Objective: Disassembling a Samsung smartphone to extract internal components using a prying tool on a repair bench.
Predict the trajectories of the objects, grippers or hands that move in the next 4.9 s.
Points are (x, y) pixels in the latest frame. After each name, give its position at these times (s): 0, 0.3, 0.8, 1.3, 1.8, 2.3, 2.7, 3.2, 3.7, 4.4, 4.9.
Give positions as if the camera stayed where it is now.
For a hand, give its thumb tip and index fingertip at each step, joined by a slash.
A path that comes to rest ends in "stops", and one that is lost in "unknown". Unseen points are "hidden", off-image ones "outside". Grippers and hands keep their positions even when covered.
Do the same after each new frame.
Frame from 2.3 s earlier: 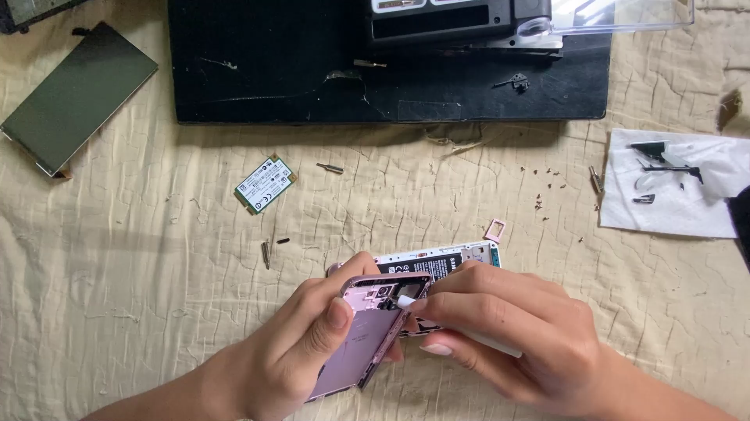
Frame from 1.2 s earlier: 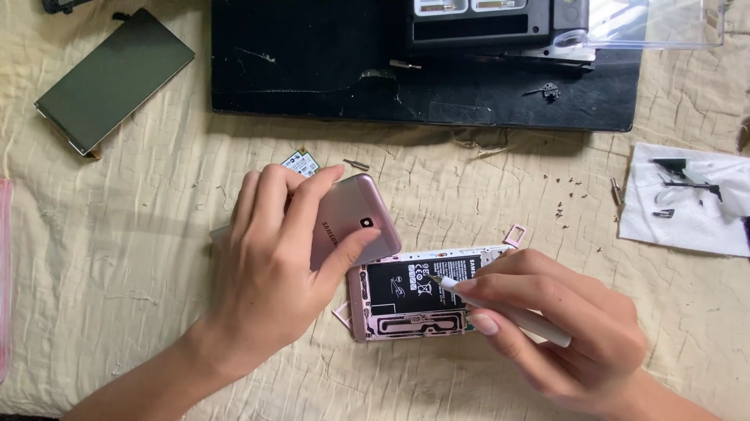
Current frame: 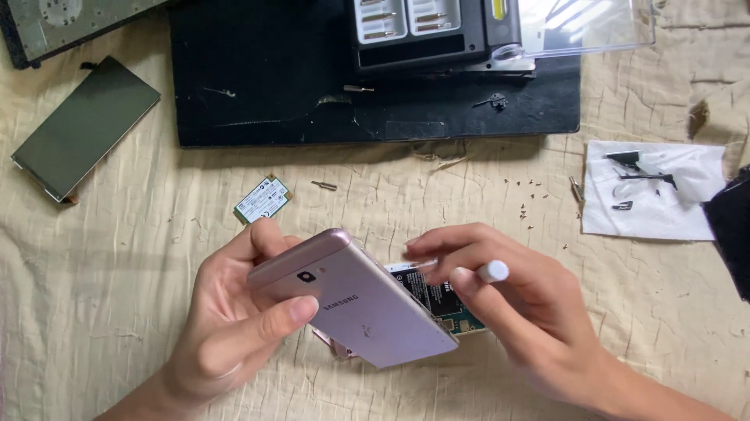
pink Samsung phone back cover: (355, 302) (344, 282) (379, 272) (392, 265) (394, 261) (400, 260) (399, 264) (400, 263) (412, 260) (421, 254) (419, 259)
white precision screwdriver: (469, 270) (457, 318) (511, 260) (520, 240) (519, 233) (520, 228) (522, 228) (523, 229) (543, 244) (556, 235) (553, 225)
left hand: (309, 307)/(289, 277) (290, 284)/(257, 262) (295, 280)/(263, 241) (298, 287)/(261, 240) (299, 281)/(280, 220) (305, 282)/(294, 213) (305, 285)/(296, 222) (305, 286)/(296, 222) (309, 281)/(310, 202) (305, 298)/(314, 202) (300, 311)/(315, 207)
right hand: (464, 269)/(430, 289) (416, 348)/(402, 324) (463, 266)/(454, 275) (485, 237)/(467, 250) (483, 229)/(468, 245) (486, 222)/(474, 242) (485, 224)/(475, 243) (486, 225)/(476, 242) (497, 228)/(497, 237) (509, 217)/(511, 234) (511, 225)/(507, 234)

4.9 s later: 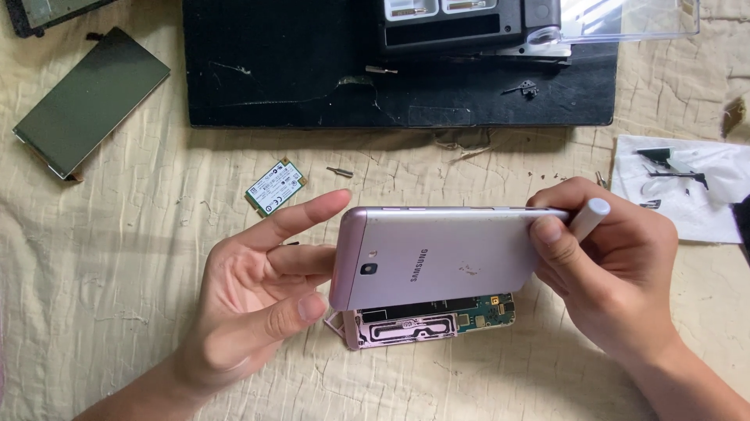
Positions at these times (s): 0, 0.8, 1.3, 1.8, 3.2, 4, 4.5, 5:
pink Samsung phone back cover: (443, 254) (444, 243) (442, 248) (433, 273) (436, 282) (442, 349) (438, 259) (432, 267)
white precision screwdriver: (585, 223) (588, 220) (586, 222) (573, 231) (565, 224) (538, 240) (577, 268) (549, 264)
left hand: (322, 304)/(337, 195) (280, 292)/(370, 257) (277, 288)/(360, 252) (314, 307)/(369, 263) (335, 339)/(343, 291) outside/(425, 337) (355, 327)/(357, 232) (377, 308)/(381, 214)
right hand: (539, 222)/(533, 231) (543, 216)/(533, 226) (540, 215)/(533, 227) (531, 230)/(522, 243) (526, 229)/(517, 243) (471, 252)/(474, 242) (555, 243)/(554, 248) (539, 247)/(516, 225)

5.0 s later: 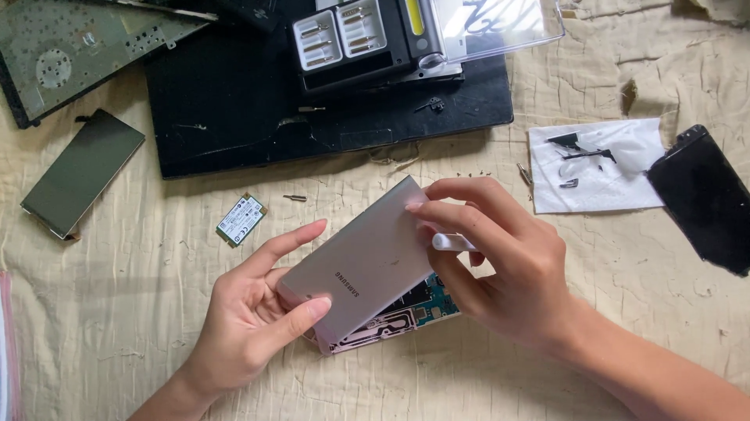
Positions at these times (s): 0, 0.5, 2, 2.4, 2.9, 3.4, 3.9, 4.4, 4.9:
pink Samsung phone back cover: (363, 262) (362, 265) (358, 281) (358, 281) (357, 279) (359, 279) (358, 277) stops
white precision screwdriver: (455, 243) (452, 242) (441, 250) (440, 249) (439, 247) (437, 247) (439, 249) (439, 247) (444, 244)
left hand: (323, 304)/(323, 225) (324, 318)/(316, 213) (321, 329)/(326, 226) (317, 328)/(325, 223) (322, 325)/(330, 229) (320, 326)/(334, 228) (319, 323)/(337, 229) (310, 326)/(339, 230) (298, 328)/(334, 227)
right hand: (450, 231)/(417, 214) (451, 232)/(411, 214) (433, 239)/(397, 221) (431, 238)/(396, 219) (430, 238)/(396, 217) (431, 238)/(397, 217) (438, 235)/(394, 216) (422, 231)/(394, 215) (420, 231)/(397, 210)

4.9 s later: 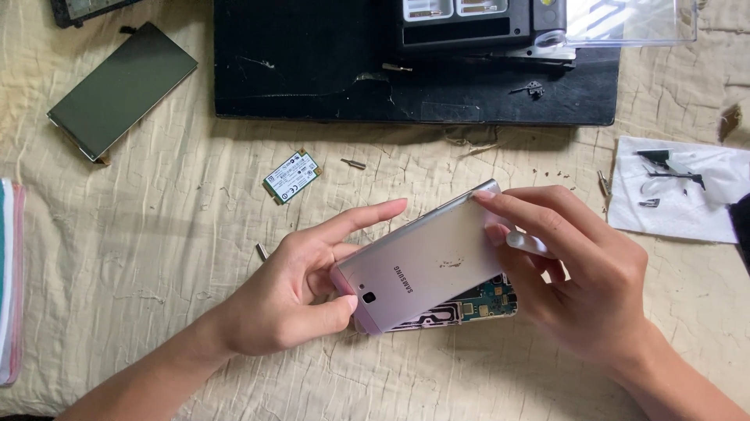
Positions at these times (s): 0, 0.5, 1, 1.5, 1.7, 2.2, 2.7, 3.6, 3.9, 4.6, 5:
pink Samsung phone back cover: (422, 260) (427, 218) (443, 220) (446, 237) (446, 232) (432, 224) (491, 278) (477, 269) (468, 238) (440, 232) (438, 235)
white precision screwdriver: (531, 246) (547, 237) (559, 219) (559, 221) (558, 222) (558, 224) (538, 275) (496, 380) (489, 359) (489, 345) (478, 348)
left hand: (356, 308)/(406, 205) (368, 292)/(384, 199) (354, 260)/(372, 233) (344, 270)/(352, 268) (346, 262)/(375, 252) (349, 256)/(359, 234) (405, 333)/(401, 322) (407, 338)/(395, 322) (413, 324)/(419, 309) (408, 319)/(418, 297) (403, 325)/(412, 303)
right hand: (501, 227)/(484, 200) (505, 232)/(510, 202) (533, 226)/(527, 214) (529, 232)/(516, 226) (535, 221)/(531, 224) (509, 217)/(529, 181) (411, 346)/(414, 290) (434, 323)/(455, 303) (435, 331)/(450, 290) (438, 315)/(447, 296) (430, 323)/(447, 295)

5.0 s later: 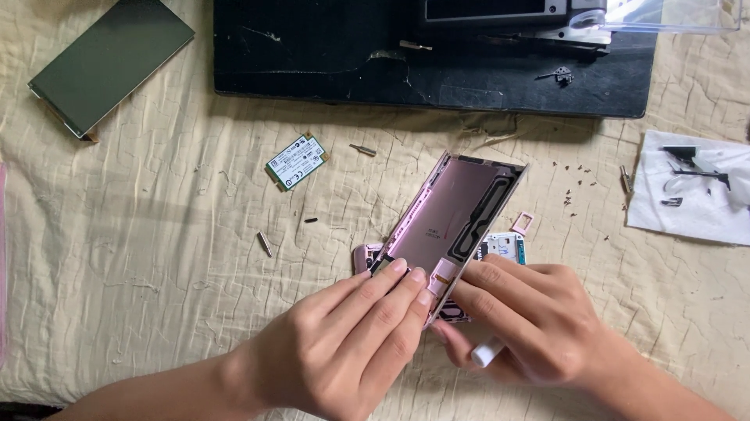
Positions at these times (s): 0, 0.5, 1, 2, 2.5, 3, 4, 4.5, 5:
pink Samsung phone back cover: (451, 232) (455, 227) (455, 232) (459, 271) (465, 329) (447, 284) (440, 278) (440, 281) (442, 286)
white precision screwdriver: (487, 351) (470, 368) (465, 366) (615, 217) (542, 263) (567, 267) (571, 267) (547, 270) (569, 286)
left hand: (412, 327)/(421, 302) (422, 332)/(432, 298) (425, 330)/(442, 298) (434, 356)/(437, 348) (415, 394)/(432, 384) (373, 267)/(374, 233) (369, 238)/(354, 259) (376, 241)/(347, 268) (367, 235)/(349, 261)
right hand: (437, 323)/(456, 294) (454, 323)/(461, 332) (444, 328)/(462, 343) (572, 179)/(584, 157) (477, 298)/(472, 260) (507, 264)/(518, 273) (507, 254)/(506, 274) (496, 261)/(502, 280) (497, 289)/(506, 291)

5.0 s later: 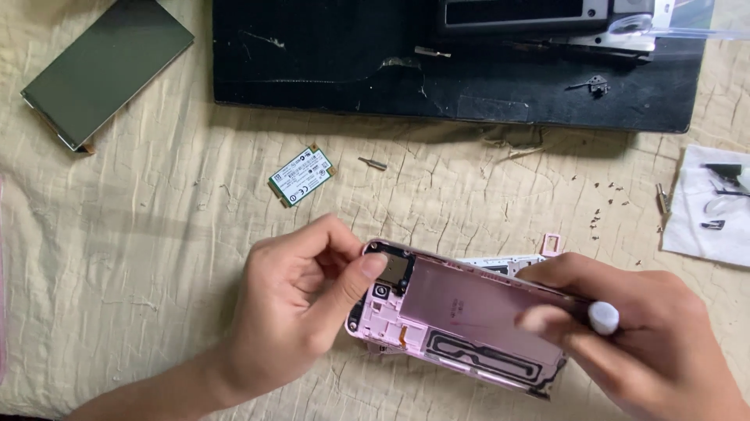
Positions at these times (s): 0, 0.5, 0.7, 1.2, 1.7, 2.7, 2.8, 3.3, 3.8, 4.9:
pink Samsung phone back cover: (462, 316) (446, 301) (447, 304) (449, 308) (449, 314) (460, 312) (459, 312) (461, 313) (449, 298) (483, 253)
white precision screwdriver: (602, 318) (580, 311) (582, 310) (585, 313) (581, 317) (568, 341) (568, 347) (568, 351) (574, 324) (627, 281)
left hand: (380, 263)/(361, 290) (359, 241)/(339, 270) (358, 243)/(339, 272) (363, 254)/(343, 279) (360, 268)/(341, 283) (391, 333)/(344, 291) (401, 325)/(346, 290) (371, 293)/(350, 304) (395, 301)/(342, 276) (389, 301)/(381, 312)
right hand: (521, 318)/(530, 318) (516, 315)/(543, 335) (515, 313)/(553, 341) (521, 316)/(542, 337) (514, 312)/(534, 338) (533, 306)/(529, 314) (534, 305)/(522, 313) (564, 303)/(543, 304) (526, 303)/(531, 302) (564, 263)/(566, 263)

